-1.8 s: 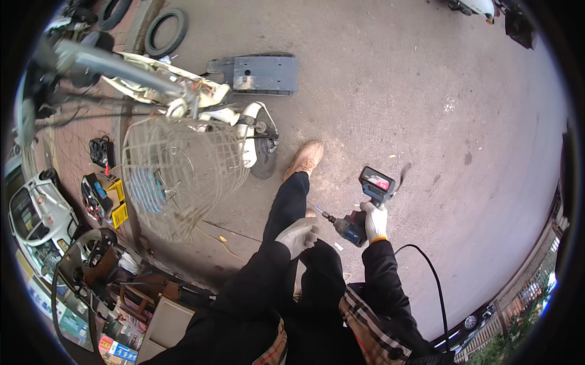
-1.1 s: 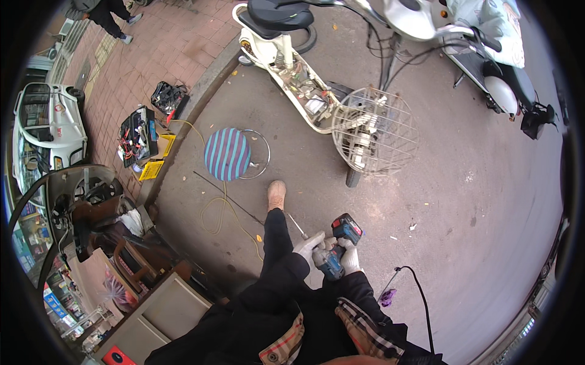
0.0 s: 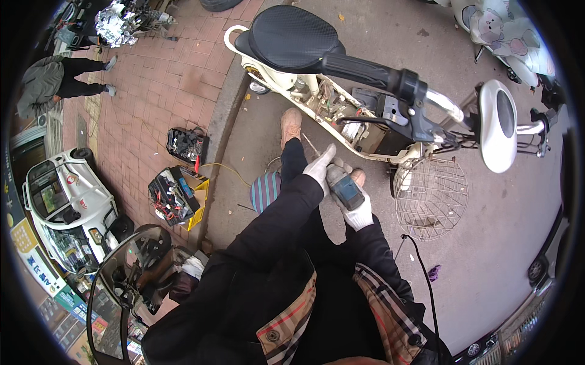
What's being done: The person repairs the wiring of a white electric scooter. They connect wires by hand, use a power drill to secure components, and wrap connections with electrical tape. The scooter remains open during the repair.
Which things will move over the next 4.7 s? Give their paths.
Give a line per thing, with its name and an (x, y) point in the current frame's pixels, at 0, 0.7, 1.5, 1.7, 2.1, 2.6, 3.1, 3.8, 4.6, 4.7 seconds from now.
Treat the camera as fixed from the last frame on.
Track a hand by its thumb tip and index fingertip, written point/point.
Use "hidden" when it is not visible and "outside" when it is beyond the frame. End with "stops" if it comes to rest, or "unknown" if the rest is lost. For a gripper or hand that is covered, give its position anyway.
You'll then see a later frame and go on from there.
blue cordless power drill: (345, 189) (327, 153) (334, 154) (339, 146) (338, 141) (336, 138) (337, 137) (341, 134) stops
left hand: (330, 146)/(334, 160) (325, 114)/(334, 128) (334, 133)/(339, 132) (326, 129)/(328, 127) (312, 107)/(310, 97) (314, 105)/(312, 92) stops
right hand: (337, 194)/(338, 183) (320, 151)/(322, 150) (336, 146)/(334, 143) (343, 138)/(339, 138) (341, 129)/(338, 131) (338, 126)/(335, 128) (336, 126)/(334, 127) (339, 126)/(339, 128) stops

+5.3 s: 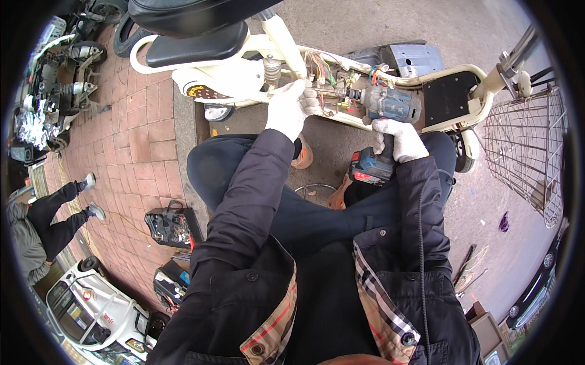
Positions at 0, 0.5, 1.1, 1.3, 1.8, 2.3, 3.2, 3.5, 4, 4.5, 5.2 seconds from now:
blue cordless power drill: (384, 130) (392, 136) (396, 127) (398, 126) (376, 116) (379, 104) (373, 104) (373, 102) (374, 103) (375, 104) (377, 107)
left hand: (299, 80)/(306, 84) (276, 83)/(285, 85) (301, 139)/(302, 132) (306, 117)/(307, 111) (298, 86)/(293, 76) (304, 86)/(299, 71) (304, 83)/(298, 71) stops
right hand: (377, 122)/(367, 123) (388, 123)/(377, 123) (401, 108)/(388, 105) (401, 107)/(391, 106) (372, 97)/(368, 99) (376, 85)/(375, 91) (368, 83)/(360, 90) (367, 84)/(361, 89) (364, 87)/(363, 92) (365, 88)/(365, 91) (371, 88)/(369, 93)

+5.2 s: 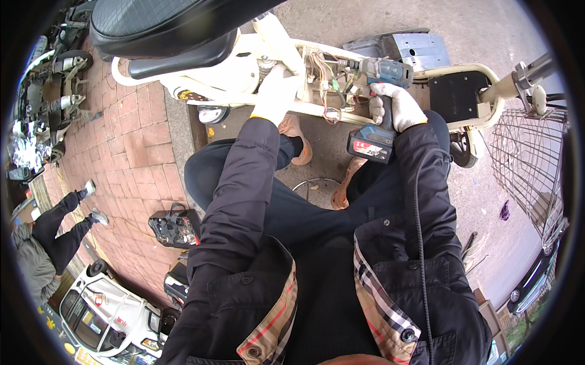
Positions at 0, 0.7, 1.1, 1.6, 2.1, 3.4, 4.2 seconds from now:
blue cordless power drill: (382, 106) (427, 178) (423, 222) (417, 219) (429, 190) (438, 193) (430, 169)
grey controller box with multicolored wire bundle: (319, 72) (319, 72) (319, 72) (319, 72) (319, 72) (346, 66) (302, 104)
left hand: (302, 80)/(300, 69) (310, 68)/(312, 71) (305, 64)/(312, 70) (318, 166)/(317, 159) (326, 107)/(318, 106) (342, 91)/(340, 89) (307, 128)/(309, 117)
right hand: (375, 86)/(373, 91) (420, 116)/(408, 116) (421, 140)/(406, 139) (423, 123)/(406, 117) (430, 123)/(415, 114) (425, 132)/(414, 122) (408, 127)/(407, 121)

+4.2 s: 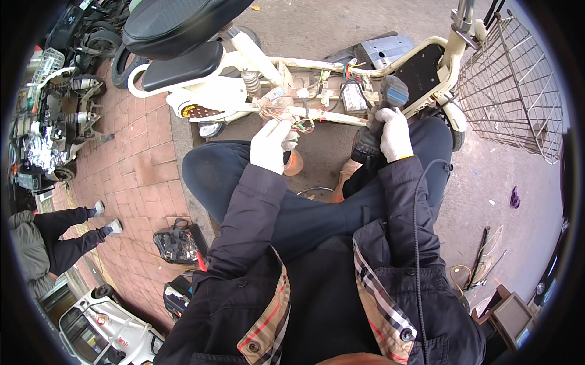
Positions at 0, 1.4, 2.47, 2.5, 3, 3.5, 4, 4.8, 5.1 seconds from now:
blue cordless power drill: (382, 117) (340, 173) (365, 145) (364, 143) (345, 147) stops
grey controller box with multicolored wire bundle: (281, 107) (300, 81) (311, 89) (311, 89) (322, 106) (311, 123) (310, 147) (334, 151) (334, 151)
left hand: (284, 123)/(287, 116) (279, 70)/(284, 67) (326, 101)/(333, 100) (326, 102)/(333, 100) (342, 130)/(342, 119) (314, 135)/(304, 97) (309, 123)/(310, 115) (335, 146)/(338, 140) (331, 141)/(334, 138)
right hand: (379, 112)/(377, 108) (346, 178)/(334, 165) (331, 155)/(331, 151) (330, 156)/(329, 152) (344, 105)/(344, 106) (326, 126)/(324, 125) (363, 108)/(356, 108) (343, 116)/(338, 102) (348, 118)/(344, 103)

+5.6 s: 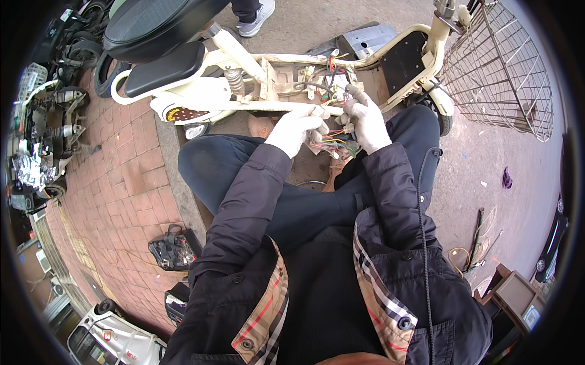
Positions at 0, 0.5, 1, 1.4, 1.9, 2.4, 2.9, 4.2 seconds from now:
grey controller box with multicolored wire bundle: (329, 140) (331, 137) (326, 131) (326, 138) (323, 139) (323, 134) (324, 143) (329, 109)
left hand: (317, 117)/(324, 116) (320, 117)/(329, 116) (320, 119)/(327, 102) (325, 129)/(330, 104) (323, 126)/(329, 106) (318, 116)/(324, 106) (329, 127)/(334, 116) (316, 107)/(324, 82)
right hand: (348, 108)/(346, 90) (350, 106)/(351, 91) (355, 104)/(351, 97) (328, 117)/(325, 117) (328, 120)/(322, 124) (337, 115)/(329, 106) (339, 109)/(335, 116) (340, 118)/(340, 109)

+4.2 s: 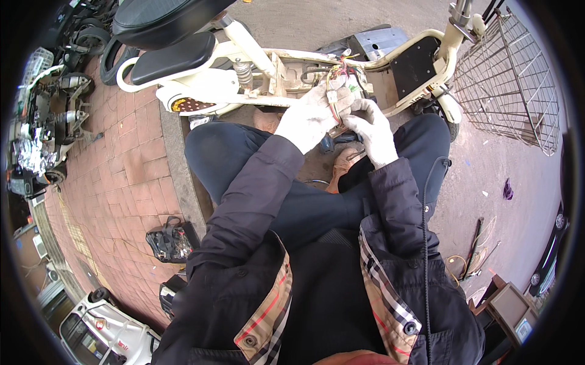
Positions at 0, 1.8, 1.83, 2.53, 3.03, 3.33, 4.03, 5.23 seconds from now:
grey controller box with multicolored wire bundle: (338, 108) (341, 106) (341, 106) (332, 134) (336, 145) (334, 142) (339, 124) (337, 124)
left hand: (326, 105)/(335, 81) (330, 106)/(338, 100) (328, 104)/(334, 98) (333, 114)/(330, 114) (329, 104)/(330, 101) (329, 95)/(332, 90) (337, 103)/(338, 100) (329, 99)/(337, 100)
right hand: (349, 118)/(349, 109) (340, 123)/(337, 122) (340, 123)/(337, 124) (334, 134)/(340, 136) (337, 131)/(334, 131) (343, 122)/(336, 118) (343, 122)/(338, 122) (346, 119)/(339, 118)

